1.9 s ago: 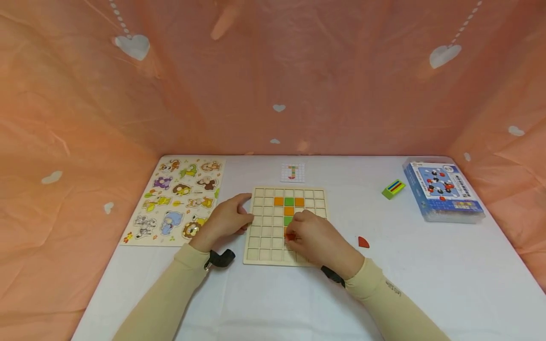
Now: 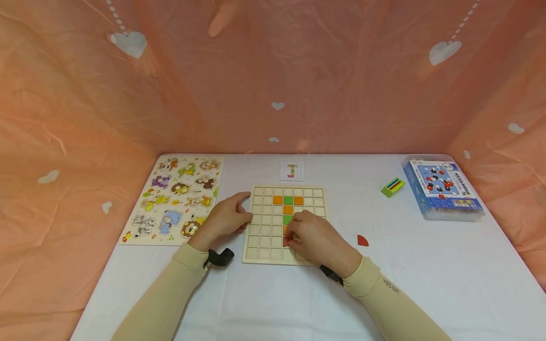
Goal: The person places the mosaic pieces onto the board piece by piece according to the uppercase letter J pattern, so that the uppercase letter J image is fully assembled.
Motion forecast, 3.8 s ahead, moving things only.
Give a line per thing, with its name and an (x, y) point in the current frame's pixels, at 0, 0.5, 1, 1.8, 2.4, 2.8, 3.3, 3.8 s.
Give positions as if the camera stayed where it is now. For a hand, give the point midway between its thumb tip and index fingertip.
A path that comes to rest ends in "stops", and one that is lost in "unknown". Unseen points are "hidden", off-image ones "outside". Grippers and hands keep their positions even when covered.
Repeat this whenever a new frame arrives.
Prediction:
red quarter-circle mosaic piece: (363, 242) (363, 242) (362, 241) (361, 239) (353, 233) (339, 229) (289, 230) (279, 237)
right hand: (287, 243) (286, 242) (312, 242) (365, 250) (351, 240) (336, 234) (288, 236) (276, 242)

